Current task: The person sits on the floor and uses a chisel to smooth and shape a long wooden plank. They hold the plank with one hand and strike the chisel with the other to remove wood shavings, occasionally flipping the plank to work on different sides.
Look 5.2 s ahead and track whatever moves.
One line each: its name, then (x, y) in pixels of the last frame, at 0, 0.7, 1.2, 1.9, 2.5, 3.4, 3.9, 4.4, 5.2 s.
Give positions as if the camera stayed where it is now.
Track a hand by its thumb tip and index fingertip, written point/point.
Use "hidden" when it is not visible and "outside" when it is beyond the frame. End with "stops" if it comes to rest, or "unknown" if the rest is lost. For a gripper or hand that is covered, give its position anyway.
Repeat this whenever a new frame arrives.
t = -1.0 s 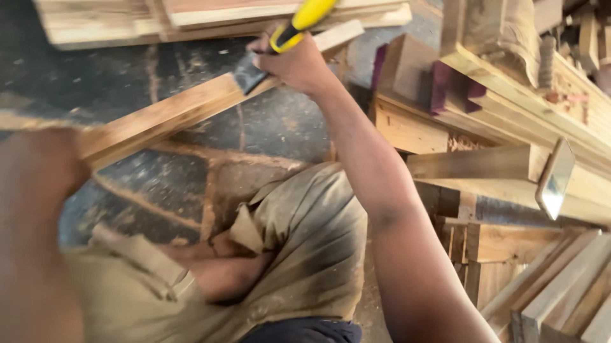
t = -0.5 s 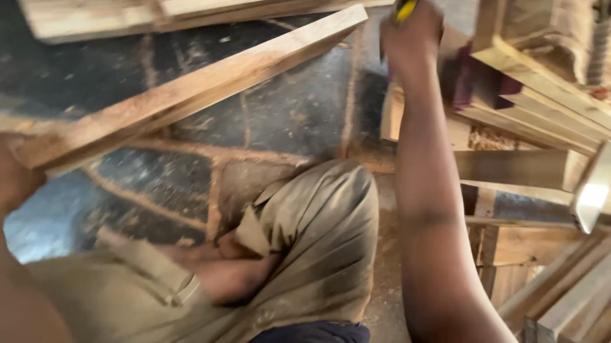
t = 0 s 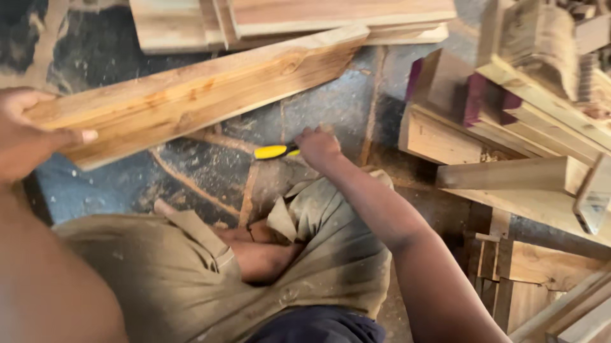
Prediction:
reddish-brown knotted wooden plank: (200, 95) (258, 65) (310, 28) outside (327, 17) stops
long pale wooden plank: hidden hidden hidden hidden outside outside (41, 170) (146, 139) (183, 149)
left hand: (95, 131)/(73, 110) (109, 74)/(101, 56) (216, 80)/(177, 47) (240, 16)/outside outside (106, 187)/(104, 109) unknown
right hand: (305, 147)/(302, 142) (314, 82)/(311, 80) (331, 54)/(358, 57) (344, 16)/(384, 20) (296, 119)/(295, 100) (259, 156)/(258, 142) (322, 123)/(320, 123) (310, 136)/(308, 138) (281, 150)/(295, 152)

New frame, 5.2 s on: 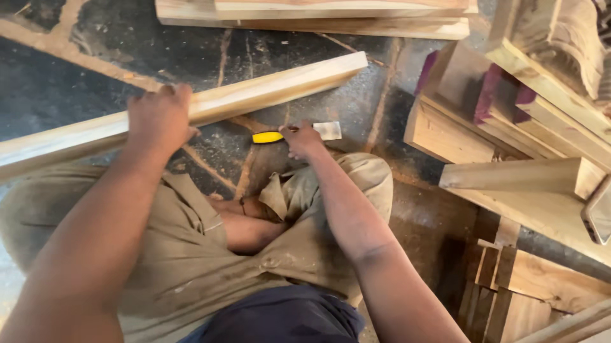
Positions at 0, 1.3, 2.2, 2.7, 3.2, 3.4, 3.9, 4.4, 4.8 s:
yellow-handled chisel: (296, 134) (368, 77) (351, 76) (380, 77) (367, 69) (370, 72) (375, 73) (336, 75) (339, 78)
long pale wooden plank: (177, 112) (172, 106) (180, 103) (189, 105) (186, 104) (189, 105) (184, 101) (182, 102) (170, 108)
left hand: (196, 129)/(179, 95) (194, 118)/(185, 101) (204, 118)/(188, 96) (207, 116)/(187, 97) (206, 116)/(187, 96) (207, 116)/(186, 95) (205, 116)/(186, 94) (203, 115)/(184, 92) (199, 115)/(183, 97)
right hand: (278, 127)/(293, 132) (332, 92)/(333, 97) (340, 91)/(342, 91) (351, 87)/(358, 83) (352, 83)/(360, 78) (355, 83)/(364, 77) (347, 85)/(353, 84) (329, 93)/(335, 88) (319, 95)/(324, 88)

